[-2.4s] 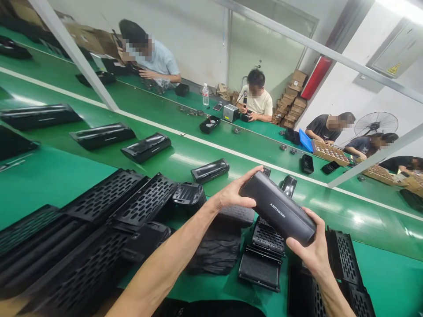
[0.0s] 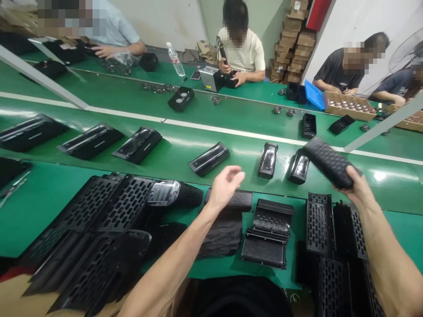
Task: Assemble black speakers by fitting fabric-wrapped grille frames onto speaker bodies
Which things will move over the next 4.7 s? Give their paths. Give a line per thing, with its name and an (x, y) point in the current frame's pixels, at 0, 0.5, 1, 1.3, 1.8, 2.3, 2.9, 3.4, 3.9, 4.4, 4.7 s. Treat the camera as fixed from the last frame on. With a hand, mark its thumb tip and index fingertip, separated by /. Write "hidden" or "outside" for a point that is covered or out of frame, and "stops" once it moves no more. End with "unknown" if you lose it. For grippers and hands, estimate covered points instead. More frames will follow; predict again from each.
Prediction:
black speaker body: (330, 163) (344, 174) (359, 186) stops
black speaker body: (299, 166) (299, 166) (299, 166) (299, 166) (299, 166) (299, 166) (309, 158) (298, 171) (281, 190) (253, 221) (247, 219)
curved black grille frame: (264, 249) (264, 249) (264, 249) (264, 249) (265, 248) (259, 250) (243, 209) (235, 201) (230, 218) (235, 225) (236, 233)
left hand: (245, 172)/(243, 170) (222, 220)/(220, 226) (225, 228)/(225, 236) (228, 241)/(228, 250) (242, 240)/(243, 244) (237, 236)/(238, 247) (237, 195)/(260, 208) (223, 188)/(251, 195) (216, 204)/(248, 209) (229, 216)/(252, 199) (228, 217)/(251, 194)

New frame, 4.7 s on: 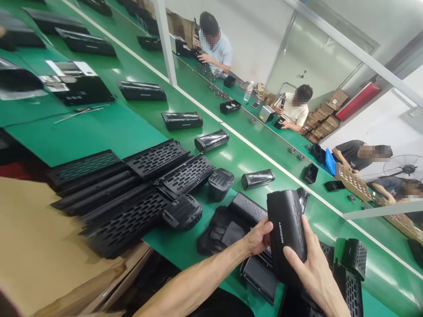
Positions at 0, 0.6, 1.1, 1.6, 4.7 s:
black speaker body: (287, 233) (293, 217) (309, 228) (301, 223) (349, 252)
black speaker body: (302, 199) (302, 199) (302, 199) (302, 199) (317, 206)
curved black grille frame: (259, 278) (259, 278) (259, 278) (259, 278) (255, 240)
left hand: (272, 226)/(284, 217) (283, 213)/(288, 201) (288, 217)/(301, 179) (281, 222)/(287, 208) (237, 231)/(228, 228)
right hand: (289, 245)/(303, 218) (288, 250)/(327, 236) (314, 261)/(343, 245) unknown

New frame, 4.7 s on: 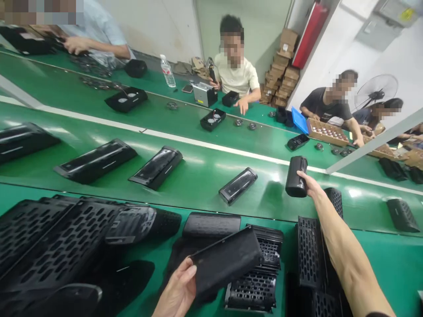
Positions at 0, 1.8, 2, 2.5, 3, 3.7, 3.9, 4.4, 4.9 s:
black speaker body: (296, 176) hidden (281, 298) (281, 291) (276, 297) (274, 290) (274, 290) (272, 289) (259, 290)
curved black grille frame: (226, 262) (235, 262) (239, 264) (231, 267) (235, 264) stops
left hand: (198, 265)/(188, 264) (208, 253)/(232, 255) (210, 258)/(233, 254) (218, 265)/(224, 259) (229, 259)/(229, 255) (231, 258)/(230, 255) (232, 259)/(230, 254) (208, 248)/(229, 252) (202, 252)/(231, 249)

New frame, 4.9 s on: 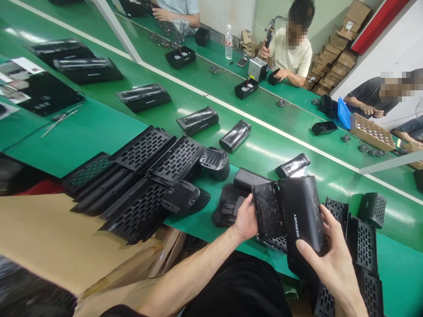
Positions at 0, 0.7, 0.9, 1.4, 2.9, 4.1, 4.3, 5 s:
black speaker body: (302, 222) (301, 223) (302, 223) (311, 220) (293, 212) (322, 207) (326, 213) (306, 205)
curved black grille frame: (268, 210) (269, 214) (270, 215) (267, 216) (280, 219) hidden hidden hidden
left hand: (254, 192)/(272, 199) (271, 218)/(269, 204) (270, 218)/(268, 206) (257, 199)/(273, 204) (277, 199)/(286, 188) (288, 196)/(288, 149) (290, 205)/(304, 154) unknown
right hand: (300, 237)/(320, 206) (300, 236)/(321, 205) (300, 235)/(321, 205) (307, 236)/(331, 207) (295, 224)/(311, 195) (316, 232)/(344, 213) (321, 236)/(342, 211) (297, 220)/(315, 189)

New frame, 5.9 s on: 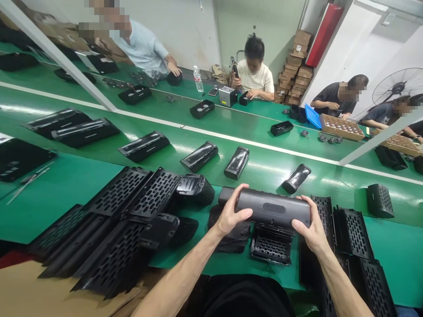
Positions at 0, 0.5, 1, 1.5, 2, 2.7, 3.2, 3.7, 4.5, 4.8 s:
black speaker body: (273, 209) (267, 210) (266, 186) (275, 165) (281, 167) stops
black fabric sheet: hidden hidden (230, 226) (232, 226) (233, 229) (241, 239) (245, 242) (255, 244) (271, 251) (271, 250)
left hand: (249, 211)/(248, 186) (243, 205)/(246, 190) (241, 184)/(236, 172) (227, 227)/(223, 232) (227, 229)/(226, 234) (236, 240)/(229, 246) (241, 240)/(239, 243) (248, 245)/(247, 245) (256, 243)/(256, 241) (254, 240)/(251, 240)
right hand: (293, 219)/(300, 197) (286, 218)/(292, 198) (280, 194)/(285, 189) (280, 172)/(283, 173) (241, 241)/(242, 240) (246, 235)/(250, 249) (253, 238)/(249, 231) (266, 242)/(264, 246) (287, 249)/(290, 247) (288, 248)/(289, 250)

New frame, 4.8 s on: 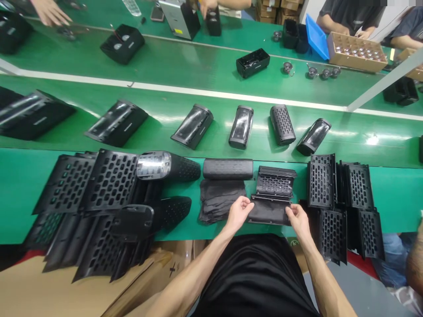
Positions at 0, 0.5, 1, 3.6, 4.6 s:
black speaker body: (314, 137) (314, 137) (314, 137) (351, 169) (267, 173)
curved black grille frame: (270, 210) (264, 215) (263, 215) (237, 189) (234, 201)
black fabric sheet: (270, 211) (265, 215) (264, 215) (243, 186) hidden
left hand: (252, 204)/(249, 204) (246, 205)/(241, 203) (242, 208)/(238, 200) (225, 171)/(264, 174) (244, 182)/(260, 163)
right hand: (287, 207)/(288, 207) (287, 207)/(288, 208) (287, 210)/(291, 206) (370, 177)/(330, 148) (265, 194)/(276, 147)

